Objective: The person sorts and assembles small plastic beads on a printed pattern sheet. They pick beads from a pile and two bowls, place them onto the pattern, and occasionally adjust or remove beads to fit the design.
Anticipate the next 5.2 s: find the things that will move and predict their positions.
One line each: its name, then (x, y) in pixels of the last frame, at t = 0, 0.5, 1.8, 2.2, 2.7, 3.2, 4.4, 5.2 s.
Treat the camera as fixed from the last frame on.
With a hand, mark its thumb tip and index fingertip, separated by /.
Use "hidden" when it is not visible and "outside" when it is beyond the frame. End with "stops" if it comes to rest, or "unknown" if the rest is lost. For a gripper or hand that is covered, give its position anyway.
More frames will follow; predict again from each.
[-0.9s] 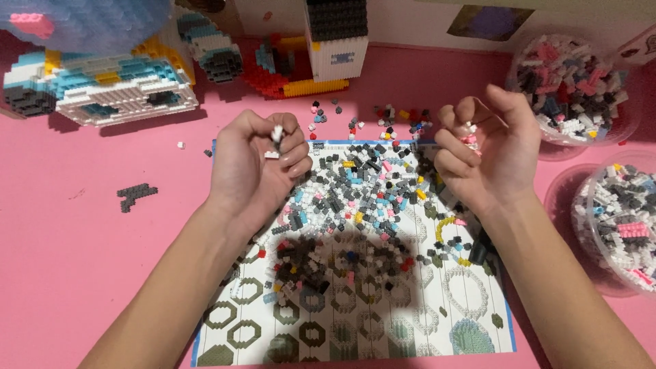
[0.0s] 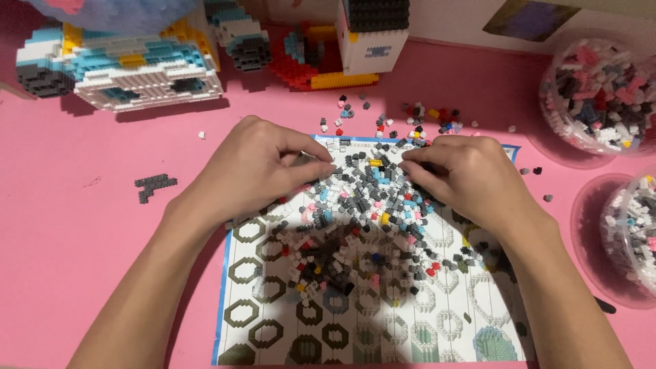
small white and grey block piece: hidden hidden hidden hidden (352, 147) (380, 175) (372, 159) (373, 159)
tiny white block: hidden hidden (343, 186) (418, 146) (400, 164) (383, 183) (372, 171) hidden
handful of white and pink blocks: hidden hidden hidden (439, 172) (470, 166) hidden (419, 192) (413, 192)
left hand: (333, 170)/(333, 169) (335, 193)/(345, 184) (331, 202)/(338, 187) (334, 187)/(338, 184) (353, 152)/(355, 153) (378, 179)/(385, 178) (369, 161)/(375, 162) (367, 155)/(384, 157)
right hand: (406, 168)/(406, 159) (407, 161)/(411, 157) (347, 193)/(344, 181) (404, 150)/(431, 160) (421, 144)/(414, 164) (382, 191)/(384, 172) (378, 171)/(373, 182) (373, 174)/(359, 166)

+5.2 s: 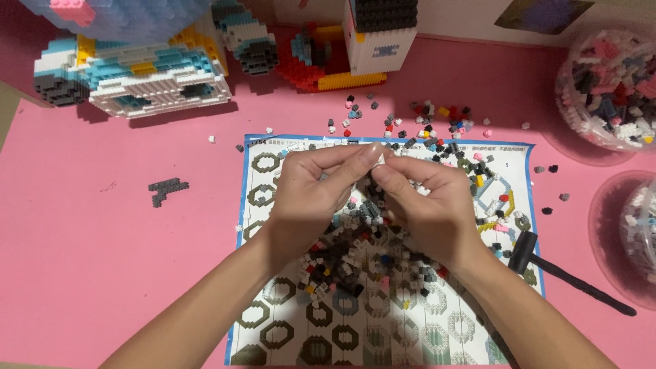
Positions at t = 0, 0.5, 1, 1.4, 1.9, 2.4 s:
small white and grey block piece: (380, 157) (380, 165) (390, 167) (393, 168) (396, 173) (387, 172)
handful of white and pink blocks: (421, 190) (417, 193) (434, 193) (434, 194) stops
left hand: (373, 152)/(391, 154) (373, 162)/(383, 152) (381, 164)/(392, 153) (387, 169)/(391, 165) (386, 184)/(390, 164) (374, 176)/(382, 164)
right hand: (380, 172)/(366, 163) (376, 176)/(365, 183) (382, 177)/(378, 168) (409, 159)/(400, 148) (410, 162)/(405, 154) (386, 185)/(385, 165)

